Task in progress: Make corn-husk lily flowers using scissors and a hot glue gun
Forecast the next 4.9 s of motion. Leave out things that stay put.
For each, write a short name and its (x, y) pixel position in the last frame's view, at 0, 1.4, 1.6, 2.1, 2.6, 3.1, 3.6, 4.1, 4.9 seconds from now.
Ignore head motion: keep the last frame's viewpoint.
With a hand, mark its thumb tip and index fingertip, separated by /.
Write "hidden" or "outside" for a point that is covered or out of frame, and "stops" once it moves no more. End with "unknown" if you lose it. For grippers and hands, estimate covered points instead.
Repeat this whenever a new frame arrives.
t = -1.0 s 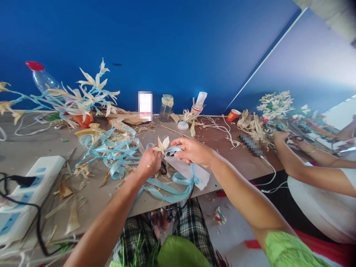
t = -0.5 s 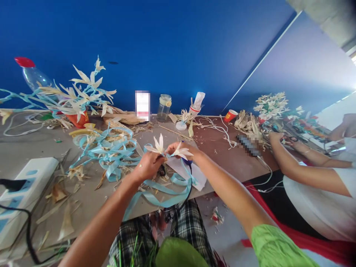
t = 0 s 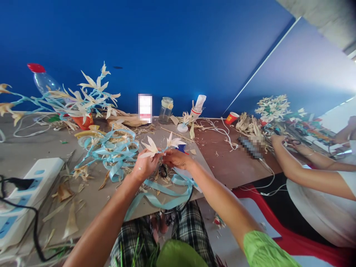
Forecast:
corn-husk lily sprig with two flowers: (161, 149) (162, 143) (161, 144) (162, 146) (159, 145) (157, 143) (153, 140) stops
left hand: (161, 153)/(162, 155) (165, 151)/(164, 152) (163, 151)/(162, 154) (164, 152)/(164, 153) (162, 151)/(162, 154) (161, 149)/(160, 148) (157, 146)/(155, 145) stops
right hand: (159, 160)/(165, 161) (164, 146)/(165, 150) (164, 147)/(165, 151) (165, 147)/(165, 151) (164, 148)/(164, 149) (158, 154)/(157, 150) (163, 148)/(161, 154) (159, 151)/(159, 149) (160, 146)/(160, 150)

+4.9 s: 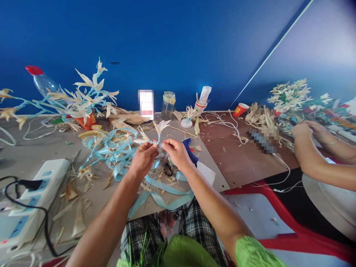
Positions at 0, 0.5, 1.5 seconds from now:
corn-husk lily sprig with two flowers: (155, 139) (158, 141) (163, 143)
right hand: (162, 144)/(162, 148) (166, 150)/(164, 156) (166, 148)/(168, 151)

